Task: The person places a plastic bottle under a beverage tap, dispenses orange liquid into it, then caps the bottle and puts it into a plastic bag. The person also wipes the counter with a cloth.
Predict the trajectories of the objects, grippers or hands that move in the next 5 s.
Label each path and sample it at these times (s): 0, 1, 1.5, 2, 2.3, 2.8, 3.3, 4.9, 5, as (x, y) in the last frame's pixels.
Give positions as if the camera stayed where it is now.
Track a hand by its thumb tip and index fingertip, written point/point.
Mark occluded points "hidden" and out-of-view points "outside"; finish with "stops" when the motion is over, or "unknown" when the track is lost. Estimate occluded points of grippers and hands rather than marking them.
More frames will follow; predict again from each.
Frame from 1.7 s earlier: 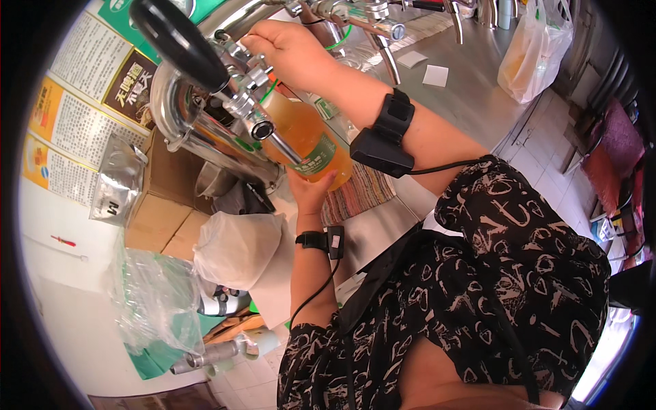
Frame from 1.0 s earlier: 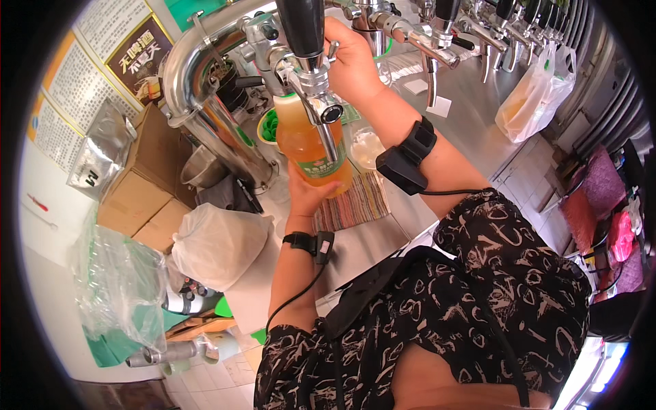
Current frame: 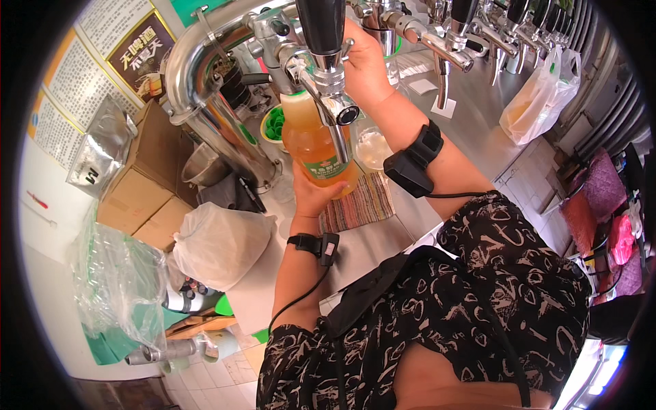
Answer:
plastic bottle of orange drink with green label and handle: (316, 146) (316, 144) (317, 143) (318, 143) (318, 143) (318, 145) (321, 150) (291, 147) (291, 147)
left hand: (347, 182)/(313, 149) (345, 182)/(311, 148) (346, 182)/(311, 148) (346, 181)/(312, 148) (347, 181)/(312, 149) (347, 182)/(312, 149) (298, 155)/(254, 129) (327, 178)/(294, 148) (327, 178)/(293, 148)
right hand: (321, 38)/(313, 32) (327, 36)/(316, 30) (315, 34)/(315, 31) (327, 42)/(316, 33) (331, 45)/(316, 34) (325, 39)/(317, 28) (320, 42)/(313, 31) (292, 47)/(290, 41) (290, 46)/(289, 41)

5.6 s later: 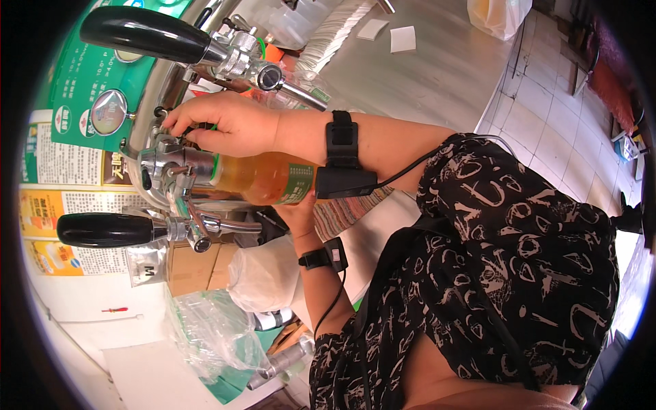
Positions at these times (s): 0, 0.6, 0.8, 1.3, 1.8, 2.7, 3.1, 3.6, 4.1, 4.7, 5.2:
plastic bottle of orange drink with green label and handle: (266, 178) (278, 167) (287, 158) (288, 162) (287, 162) (289, 161) (290, 158) (282, 161) (276, 165) stops
small black clamp lever of the tap: (195, 159) (195, 159) (195, 159) (195, 159) (195, 159) (195, 159) (193, 164) (191, 170) (190, 175) (214, 178) (225, 166)
left hand: (313, 186)/(276, 172) (321, 186)/(282, 169) (323, 180)/(279, 165) (324, 173)/(280, 159) (328, 180)/(278, 160) (330, 175)/(282, 158) (207, 162)/(191, 148) (189, 171)/(185, 157) (189, 172)/(191, 170) (221, 172)/(200, 170) (228, 170)/(213, 162)
right hand: (194, 139)/(178, 135) (198, 129)/(182, 124) (201, 122)/(189, 117) (212, 104)/(195, 103) (215, 102)/(201, 99) (212, 100)/(200, 94) (187, 86)/(202, 90) (329, 149)/(319, 161) (326, 150)/(309, 162) (326, 150)/(309, 163) unknown

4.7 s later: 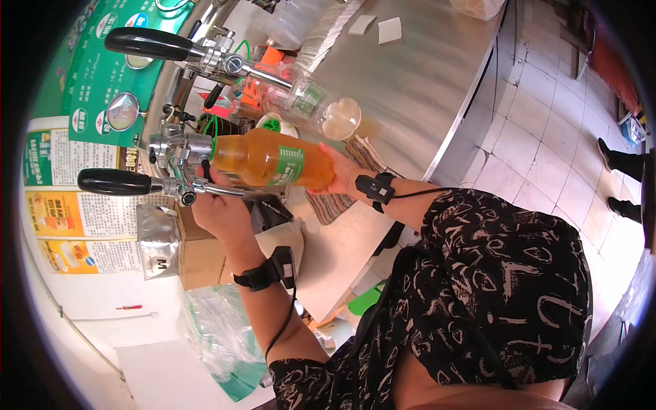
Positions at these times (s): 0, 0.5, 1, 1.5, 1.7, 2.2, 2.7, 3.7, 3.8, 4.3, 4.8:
plastic bottle of orange drink with green label and handle: (272, 160) (272, 161) (273, 162) (275, 164) (277, 164) (278, 189) (289, 263) (263, 289) (263, 289) (263, 293) (271, 300)
green bottle cap: hidden hidden hidden hidden hidden hidden hidden hidden hidden (245, 185) (217, 299)
small black clamp lever of the tap: (206, 170) (215, 159) (216, 138) stops
left hand: (214, 166)/(197, 165) (221, 163)/(209, 157) (254, 148)/(228, 143) (245, 148)/(225, 142) (242, 147)/(224, 142) (243, 180)/(226, 174) (257, 265)/(236, 257) (268, 290)/(246, 274) (268, 290)/(245, 274) (265, 287)/(244, 273) (262, 286)/(240, 268)

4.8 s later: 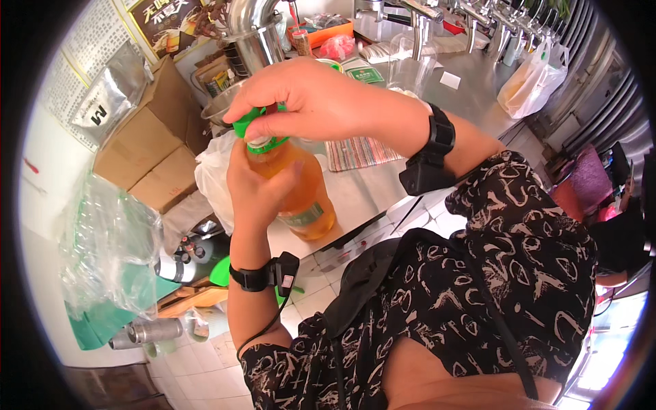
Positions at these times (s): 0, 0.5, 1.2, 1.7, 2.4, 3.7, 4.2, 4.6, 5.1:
plastic bottle of orange drink with green label and handle: (294, 187) (291, 188) (301, 191) (336, 180) (353, 161) (392, 148) (394, 155) (395, 154) (380, 157)
green bottle cap: (249, 122) (249, 128) (263, 120) hidden hidden hidden (388, 92) (378, 89) (365, 86)
left hand: (299, 161)/(266, 131) (299, 157)/(268, 130) (306, 153)/(277, 126) (341, 141)/(309, 113) (352, 122)/(320, 96) (398, 126)/(381, 86) (387, 145)/(379, 109) (399, 113)/(365, 82) (376, 136)/(366, 96)
right hand: (252, 134)/(232, 118) (261, 129)/(246, 122) (256, 128)/(267, 110) (279, 114)/(296, 97) (299, 93)/(321, 87) (363, 86)/(368, 76) (358, 104)/(365, 88) (353, 84)/(361, 81) (344, 103)/(351, 83)

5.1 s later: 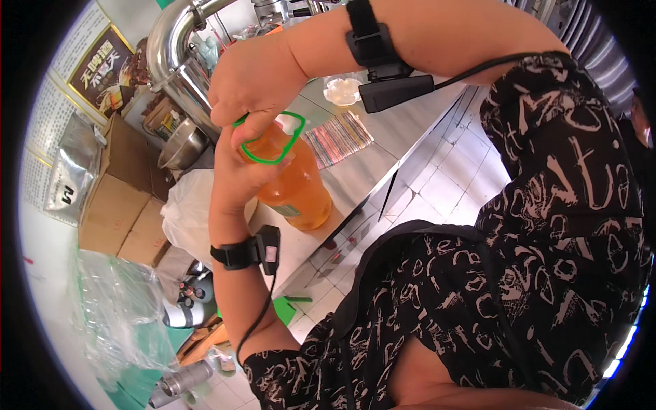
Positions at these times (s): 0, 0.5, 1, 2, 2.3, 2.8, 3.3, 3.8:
plastic bottle of orange drink with green label and handle: (292, 179) (297, 175) (322, 181) (558, 11) (546, 1) (525, 17) (514, 34) (517, 39)
green bottle cap: (240, 120) hidden hidden hidden hidden outside (512, 18) (515, 24)
translucent plastic carrier bag: (485, 26) (485, 26) (485, 26) (490, 35) (481, 31) (505, 37) (514, 41) (500, 43)
left hand: (285, 156)/(267, 117) (299, 123)/(257, 101) (293, 145)/(249, 121) unknown
right hand: (238, 138)/(244, 112) (239, 113)/(258, 101) (201, 141)/(231, 114) (505, 2)/(511, 5) outside outside/(505, 1) outside (517, 4)/(511, 3)

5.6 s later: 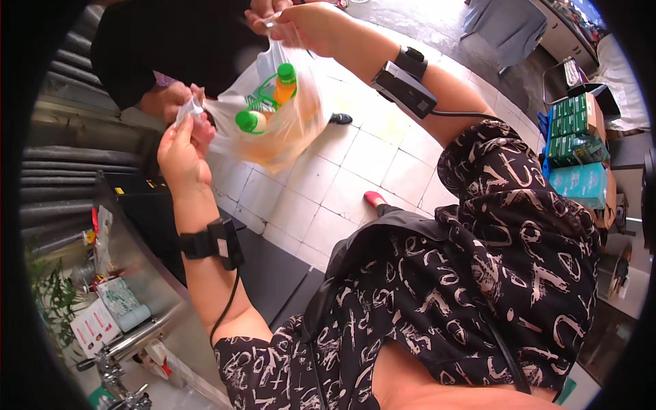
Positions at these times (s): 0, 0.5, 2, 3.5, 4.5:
plastic bottle of orange drink with green label and handle: (287, 102) (272, 109) hidden hidden hidden
translucent plastic carrier bag: (269, 118) (263, 103) hidden hidden hidden
left hand: (186, 118)/(190, 114) (235, 166)/(230, 152) outside outside outside
right hand: (276, 24)/(270, 27) (315, 13)/(291, 6) outside outside outside

